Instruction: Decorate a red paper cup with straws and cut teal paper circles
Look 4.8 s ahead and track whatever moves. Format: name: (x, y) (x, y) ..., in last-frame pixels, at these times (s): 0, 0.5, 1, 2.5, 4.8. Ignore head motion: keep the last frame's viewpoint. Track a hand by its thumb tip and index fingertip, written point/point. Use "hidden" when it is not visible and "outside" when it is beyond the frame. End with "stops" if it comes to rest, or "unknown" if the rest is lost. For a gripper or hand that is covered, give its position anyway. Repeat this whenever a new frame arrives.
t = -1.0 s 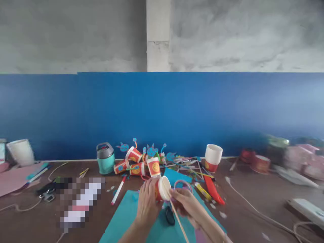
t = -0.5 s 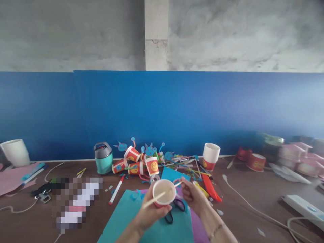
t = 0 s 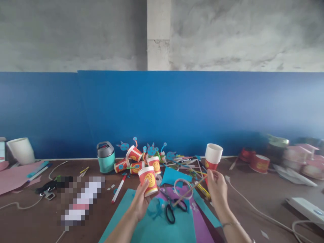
red paper cup with pierced bottom: (148, 181) (144, 180) (141, 179) (146, 178) (156, 186)
wooden stick: (171, 185) (177, 179) (177, 179) (177, 179) (178, 183)
black-handled scissors: (171, 206) (169, 207) (169, 207) (171, 202) (166, 210)
left hand: (150, 178)/(152, 179) (143, 174)/(147, 176) (138, 173)/(142, 176) (152, 185)/(146, 176) (159, 189)/(153, 176)

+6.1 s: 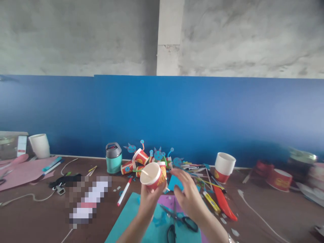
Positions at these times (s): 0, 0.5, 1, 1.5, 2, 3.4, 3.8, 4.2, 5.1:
red paper cup with pierced bottom: (152, 176) (133, 170) (154, 174) (160, 178) (160, 178) (160, 178) (160, 179) (161, 179) hidden
wooden stick: (145, 173) (172, 162) (166, 166) (165, 167) (170, 168) (171, 167) (171, 166) (171, 166) (189, 152)
left hand: (164, 182)/(156, 170) (138, 165)/(136, 164) (150, 170)/(157, 170) (157, 173)/(166, 175) (157, 174)/(167, 177) stops
right hand: (175, 187)/(168, 173) (185, 175)/(186, 185) (168, 183)/(178, 190) (166, 186)/(171, 186) (164, 185)/(170, 189) (165, 186)/(172, 189) (165, 187)/(173, 189) (165, 187)/(172, 188) (190, 169)/(184, 171)

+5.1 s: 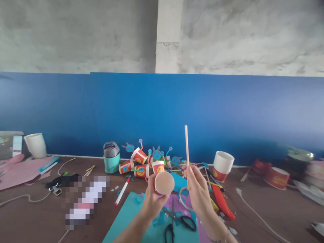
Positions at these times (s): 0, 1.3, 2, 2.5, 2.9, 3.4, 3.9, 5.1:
red paper cup with pierced bottom: hidden (163, 188) (163, 189) (166, 192) (167, 192) (168, 192) (151, 182) (145, 193)
wooden stick: (187, 151) (185, 179) (177, 203) (180, 198) (182, 193) (184, 191) (188, 182) (186, 184)
right hand: (188, 168)/(183, 171) (172, 179)/(171, 189) (165, 187)/(165, 194) (172, 184)/(171, 198) (175, 181)/(174, 197) (184, 175)/(182, 193) (199, 167)/(204, 178) (196, 175)/(192, 178)

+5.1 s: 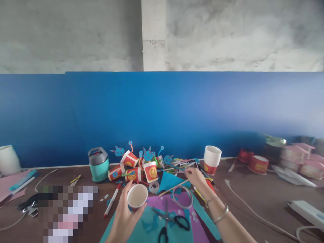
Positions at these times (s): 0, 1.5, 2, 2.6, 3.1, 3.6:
bunch of colored straws: hidden (160, 192) (159, 198) (161, 199) (161, 201) (161, 203)
left hand: (142, 200)/(131, 181) (169, 189)/(169, 192) (163, 184)/(168, 190) (165, 182)/(169, 193) (163, 183)/(169, 192) (163, 183)/(169, 191)
right hand: (188, 172)/(184, 175) (187, 175)/(183, 178) (199, 179)/(197, 181) (181, 170)/(182, 167) (182, 174)/(182, 169) (186, 169)/(188, 170)

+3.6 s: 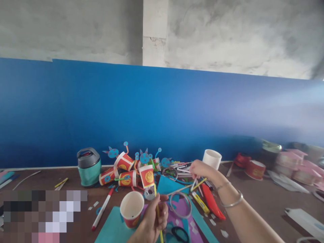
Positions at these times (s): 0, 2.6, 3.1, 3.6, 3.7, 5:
bunch of colored straws: (158, 212) hidden (161, 209) (161, 209) (161, 211) (159, 228)
right hand: (185, 173)/(186, 175) (180, 164)/(180, 160) (176, 165)/(176, 161) (178, 160)/(178, 155) (179, 154)/(180, 153) (162, 203)/(162, 213)

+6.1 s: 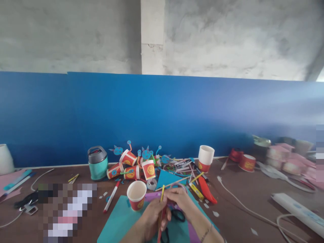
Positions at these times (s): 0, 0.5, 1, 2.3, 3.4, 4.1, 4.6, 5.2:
bunch of colored straws: (161, 211) (162, 212) (162, 212) (162, 212) (157, 208) (150, 204) (150, 206) (149, 207)
small clear tape roll: (151, 184) (151, 184) (151, 184) (151, 184) (158, 182) (163, 192) (162, 194) (162, 195)
left hand: (165, 191)/(169, 219) (168, 195)/(175, 213) (168, 196)/(174, 207) (166, 189)/(167, 203) (159, 186)/(160, 197) (164, 192)/(161, 187) (160, 192)/(160, 194) (160, 193)/(161, 193)
right hand: (163, 192)/(163, 198) (165, 187)/(163, 190) (164, 187)/(160, 190) (165, 182)/(161, 187) (158, 176)/(161, 183) (164, 191)/(163, 197) (166, 193)/(166, 203) (164, 195)/(165, 203)

